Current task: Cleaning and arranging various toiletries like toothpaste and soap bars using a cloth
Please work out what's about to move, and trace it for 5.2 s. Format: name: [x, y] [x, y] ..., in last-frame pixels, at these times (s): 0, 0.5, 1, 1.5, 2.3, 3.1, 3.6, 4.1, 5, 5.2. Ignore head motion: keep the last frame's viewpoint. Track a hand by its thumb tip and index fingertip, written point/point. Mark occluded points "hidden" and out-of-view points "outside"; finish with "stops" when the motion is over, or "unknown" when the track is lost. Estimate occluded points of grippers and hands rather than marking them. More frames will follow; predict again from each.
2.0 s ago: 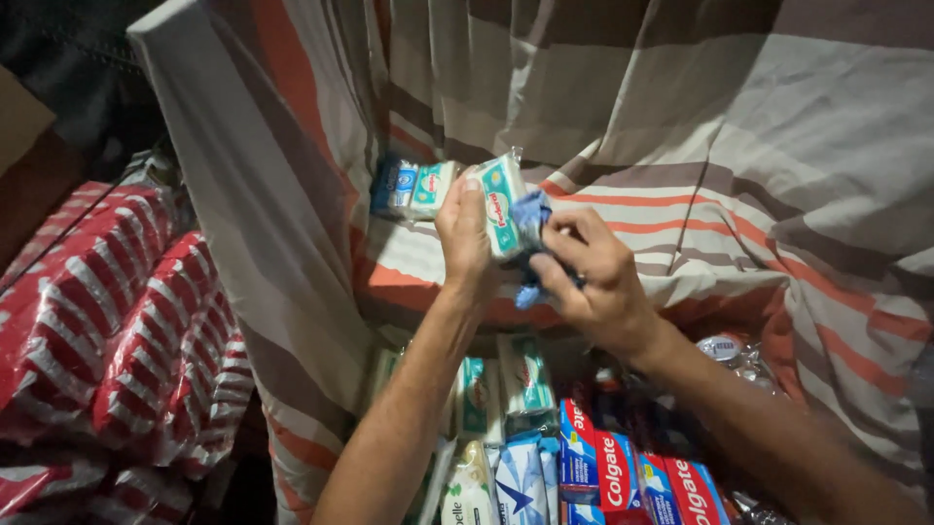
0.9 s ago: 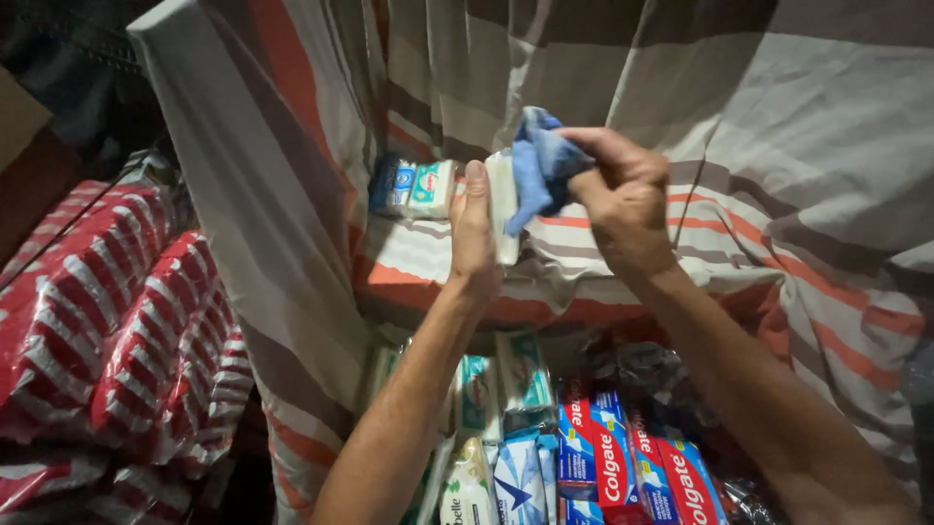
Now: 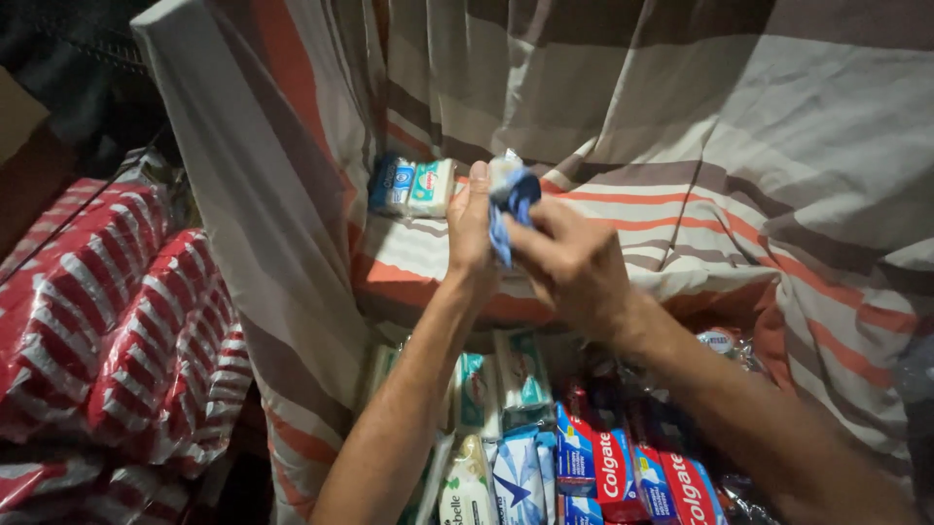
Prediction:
white soap bar in teal Federal wrapper: [505, 190] [522, 219] [529, 230] [525, 223] [526, 207] [534, 226] [534, 229] [534, 232] [491, 207] [488, 208]
blue cleaning cloth: [512, 207] [556, 139] [542, 172] [551, 153] [522, 242] [590, 165] [546, 180] [559, 182] [510, 241] [543, 234]
left hand: [478, 167]/[508, 177] [496, 166]/[525, 196] [506, 173]/[534, 187] [504, 166]/[518, 203] [501, 170]/[504, 181] [533, 180]/[546, 166] [546, 191]/[544, 155] [548, 188]/[543, 151] [450, 170]/[507, 178] [446, 173]/[497, 177]
right hand: [508, 246]/[495, 226] [554, 163]/[555, 151] [555, 180]/[540, 183] [565, 183]/[550, 175] [534, 255]/[513, 242] [617, 180]/[586, 155] [561, 182]/[532, 180] [577, 185]/[543, 184] [509, 273]/[506, 269] [542, 250]/[548, 259]

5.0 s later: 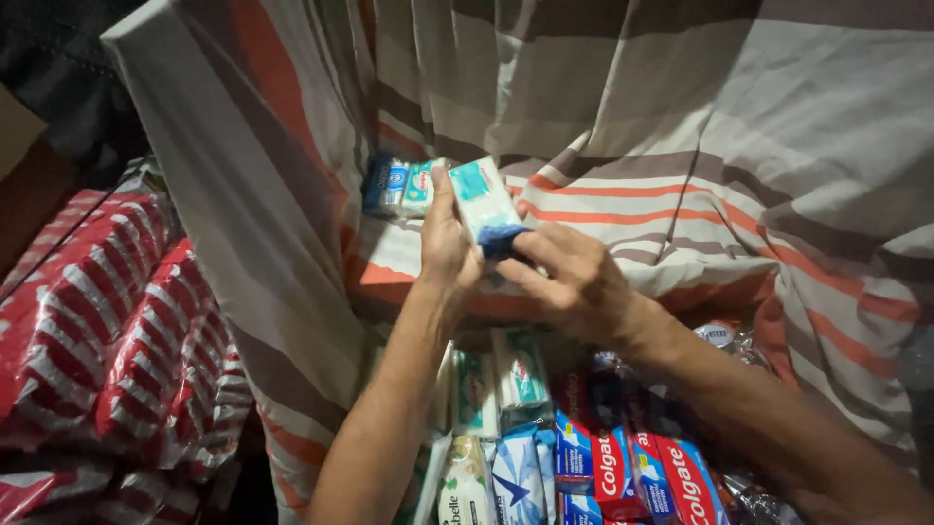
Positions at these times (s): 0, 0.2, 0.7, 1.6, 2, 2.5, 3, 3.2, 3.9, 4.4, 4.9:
white soap bar in teal Federal wrapper: [485, 204] [482, 205] [481, 206] [492, 207] [496, 204] [497, 205] [498, 208] [500, 211] [511, 213] [512, 213] [510, 205]
blue cleaning cloth: [501, 239] [534, 231] [533, 237] [524, 195] [549, 190] [507, 233] [510, 237] [524, 233] [524, 173] [532, 175] [532, 231]
left hand: [442, 169]/[500, 174] [438, 171]/[490, 173] [432, 171]/[485, 173] [451, 157]/[489, 166] [452, 153]/[501, 166] [452, 159]/[491, 156] [473, 151]/[507, 162] [471, 155]/[518, 168] [507, 153]/[521, 160] [505, 162]/[512, 163] [505, 164]/[512, 169]
right hand: [501, 271]/[498, 268] [533, 247]/[540, 256] [505, 306]/[541, 269] [515, 201]/[506, 171] [562, 180]/[551, 161] [518, 256]/[496, 249] [516, 273]/[499, 251] [514, 266]/[512, 232] [528, 187]/[516, 173] [539, 178]/[521, 168] [537, 230]/[520, 218]

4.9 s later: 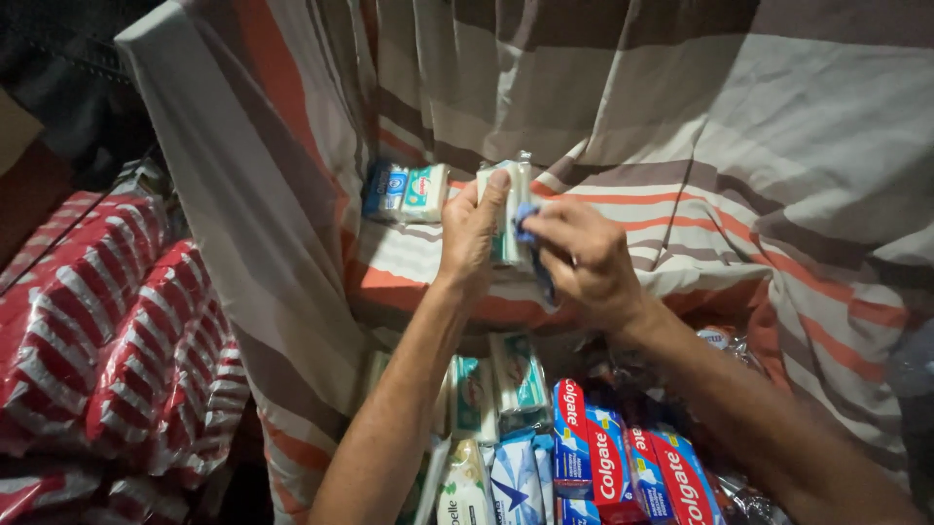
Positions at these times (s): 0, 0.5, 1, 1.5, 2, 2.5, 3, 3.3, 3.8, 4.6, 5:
white soap bar in teal Federal wrapper: [509, 213] [505, 213] [509, 219] [511, 231] [524, 224] [528, 224] [529, 226] [522, 231] [502, 218] [508, 190] [507, 180]
blue cleaning cloth: [531, 238] [533, 249] [514, 212] [510, 171] [575, 154] [567, 156] [573, 176] [512, 171] [531, 202] [565, 172] [562, 218]
left hand: [505, 172]/[511, 177] [503, 172]/[499, 190] [484, 161]/[512, 184] [483, 169]/[519, 188] [551, 207]/[534, 188] [548, 212]/[540, 185] [556, 212]/[543, 187] [535, 222]/[529, 191] [505, 174]/[500, 176] [509, 186]/[494, 183] [516, 184]/[497, 171]
right hand: [536, 237]/[519, 225] [546, 266]/[528, 254] [526, 229]/[508, 222] [509, 187]/[509, 192] [597, 153]/[572, 138] [589, 162]/[555, 151] [585, 173]/[561, 165] [536, 201]/[505, 183] [539, 222]/[526, 204] [567, 192]/[559, 170] [542, 210]/[554, 181]

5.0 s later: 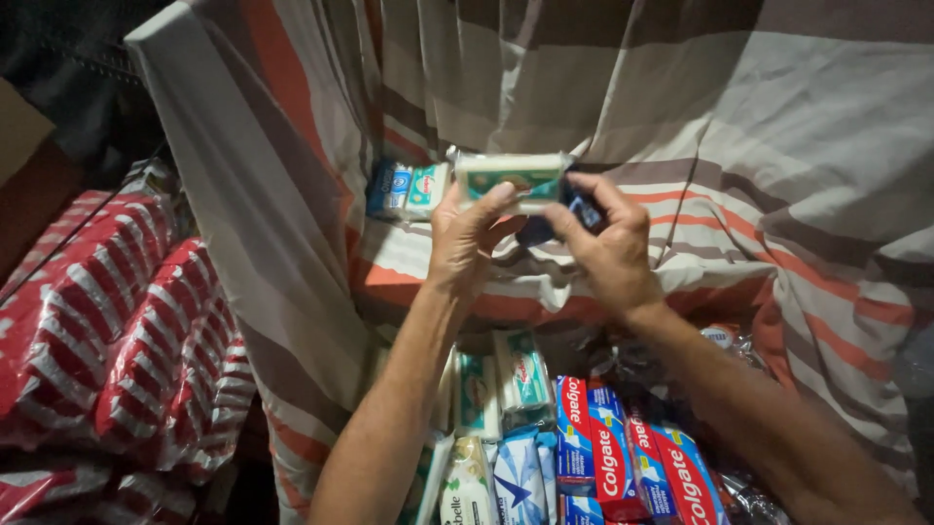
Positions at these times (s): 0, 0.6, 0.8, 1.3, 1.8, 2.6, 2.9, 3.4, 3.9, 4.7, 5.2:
white soap bar in teal Federal wrapper: [508, 179] [506, 196] [506, 196] [501, 193] [512, 190] [533, 211] [529, 217] [514, 205] [510, 211] [503, 208] [504, 204]
blue cleaning cloth: [563, 217] [547, 210] [541, 231] [524, 230] [532, 203] [553, 157] [518, 147] [551, 177] [554, 172] [535, 243] [524, 235]
left hand: [517, 183]/[499, 170] [514, 179]/[511, 179] [512, 177]/[515, 177] [516, 171]/[515, 173] [484, 163]/[508, 173] [525, 182]/[544, 165] [520, 179]/[541, 164] [489, 169]/[518, 180] [483, 174]/[507, 180] [473, 173]/[485, 167] [496, 167]/[488, 157]
right hand: [543, 210]/[555, 180] [555, 230]/[540, 209] [553, 234]/[540, 219] [540, 259]/[518, 243] [515, 238]/[494, 232] [573, 167]/[552, 162] [536, 162]/[509, 158] [554, 194]/[545, 156] [552, 185]/[551, 155] [535, 255]/[524, 248] [524, 249]/[519, 240]

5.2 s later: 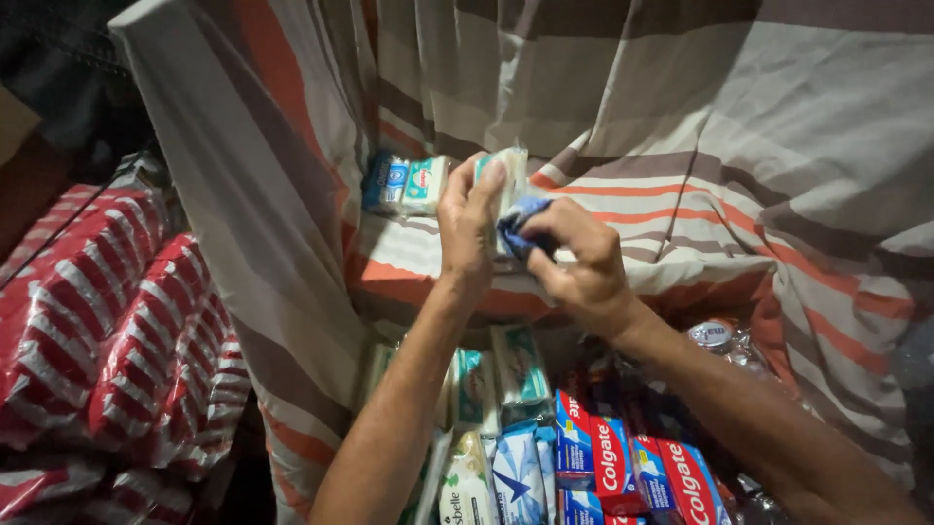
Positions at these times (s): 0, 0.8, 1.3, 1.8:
blue cleaning cloth: [524, 230] [515, 239] [515, 222] [522, 126]
left hand: [495, 161]/[486, 151] [485, 159]/[521, 178] [477, 164]/[508, 164] [497, 170]/[527, 165]
right hand: [525, 245]/[519, 235] [495, 272]/[511, 274] [523, 239]/[511, 227] [542, 144]/[516, 136]

